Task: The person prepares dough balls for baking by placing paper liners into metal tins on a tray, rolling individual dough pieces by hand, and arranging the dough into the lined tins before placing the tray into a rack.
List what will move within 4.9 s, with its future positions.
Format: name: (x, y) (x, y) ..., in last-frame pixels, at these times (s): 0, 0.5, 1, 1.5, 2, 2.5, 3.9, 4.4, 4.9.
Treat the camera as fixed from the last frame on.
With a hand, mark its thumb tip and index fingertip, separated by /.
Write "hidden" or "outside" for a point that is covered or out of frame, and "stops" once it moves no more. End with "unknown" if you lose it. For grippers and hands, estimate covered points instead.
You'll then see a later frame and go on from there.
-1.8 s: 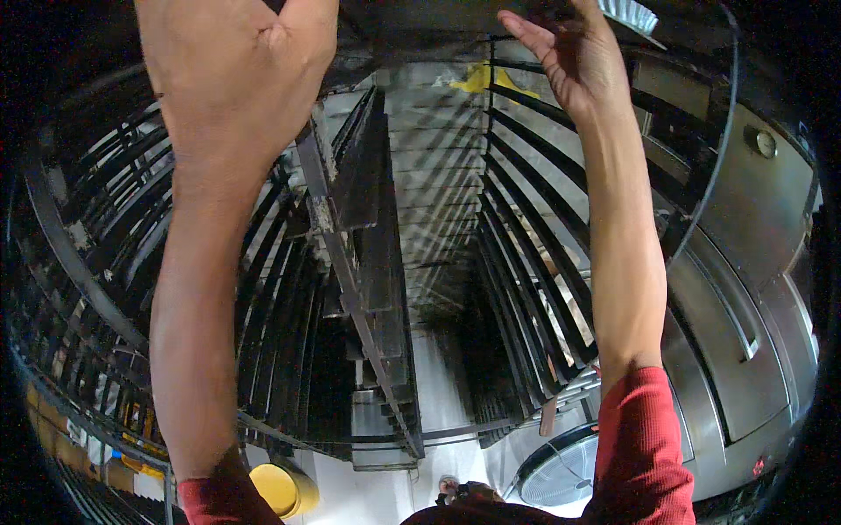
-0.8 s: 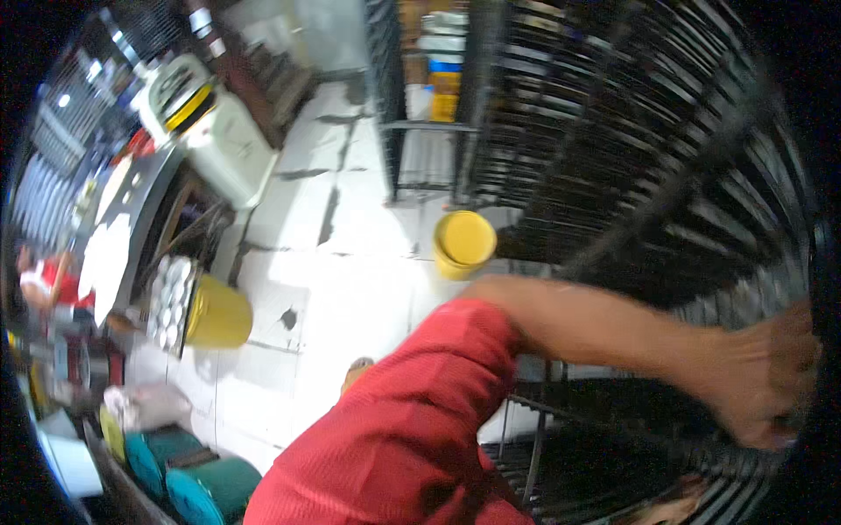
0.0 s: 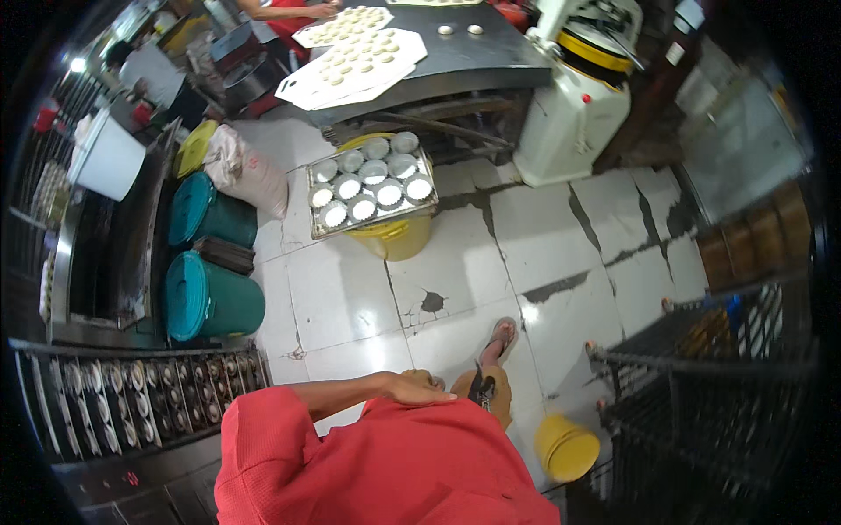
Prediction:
dough ball: hidden hidden (341, 73) (352, 72) (356, 76) (413, 189) stops
dough ball: hidden hidden (383, 63) (394, 49) (377, 57) (400, 180) (403, 211) stops
dough ball: hidden (332, 81) (332, 81) (332, 81) (332, 81) (332, 81) (336, 81) (341, 74) (350, 207)
dough ball: hidden hidden (361, 71) (384, 58) (384, 58) (384, 58) (390, 62) (377, 109) (365, 165)
dough ball: hidden hidden hidden hidden hidden hidden (380, 39) (382, 47) (368, 148)
left hand: (453, 399)/(441, 389) (441, 210)/(435, 210) (369, 75)/(358, 81) (359, 62)/(353, 73) (367, 71)/(351, 80) (421, 195)/(410, 196) (335, 84)/(323, 89) (338, 78)/(329, 80) (352, 208)/(342, 216)
right hand: (519, 431)/(518, 431) (562, 191)/(561, 192) (425, 65)/(426, 68) (387, 53)/(390, 53) (372, 56)/(379, 54) (400, 172)/(394, 171) (386, 58)/(385, 56) (380, 45)/(385, 45) (366, 156)/(359, 153)

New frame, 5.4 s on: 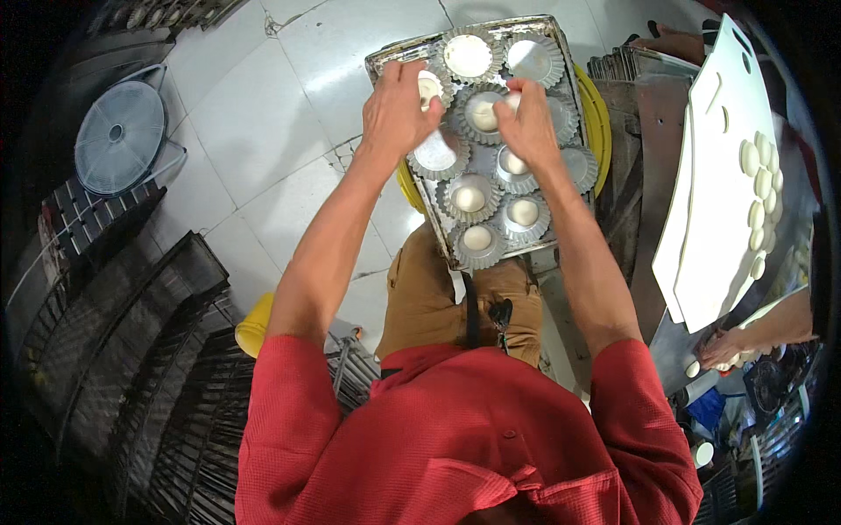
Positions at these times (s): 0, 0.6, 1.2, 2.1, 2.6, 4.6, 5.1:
metal tray of fluted tins: (484, 142) (484, 142) (484, 142) (484, 142) (484, 142) (487, 173) (329, 307)
dough ball: hidden hidden (756, 174) (623, 297) hidden hidden hidden
dough ball: hidden hidden (750, 254) (688, 314) (565, 165) hidden hidden
left hand: (430, 97)/(420, 72) (445, 153)/(451, 129) (746, 215)/(754, 196) (618, 306)/(629, 281) (551, 124)/(552, 100) (396, 254)/(409, 248) (383, 450)/(351, 426)
right hand: (498, 101)/(508, 78) (488, 122)/(495, 102) (756, 259)/(760, 263) (685, 319)/(696, 313) (565, 170)/(579, 156) (629, 239)/(618, 222) (680, 229)/(647, 181)

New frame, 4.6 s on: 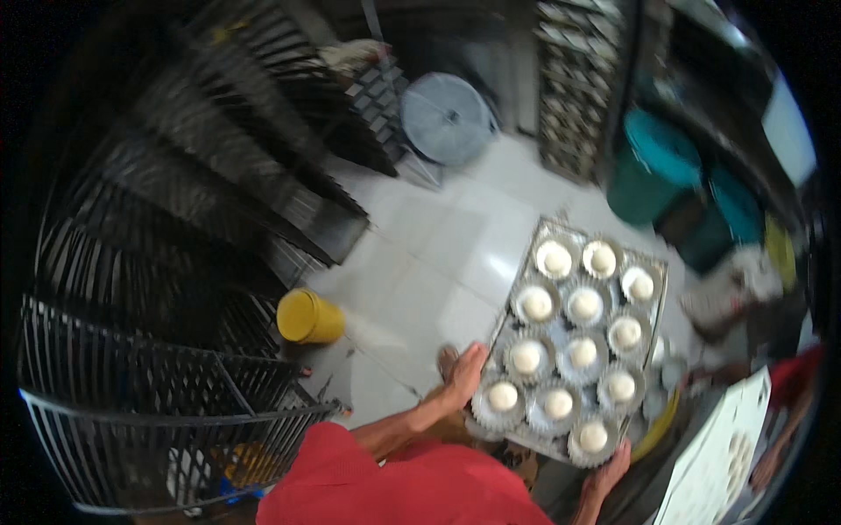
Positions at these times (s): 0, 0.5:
metal tray of fluted tins: (573, 344) (555, 288)
left hand: (479, 349)/(484, 356) (457, 382)/(464, 342)
right hand: (620, 443)/(616, 433) (680, 349)/(669, 331)

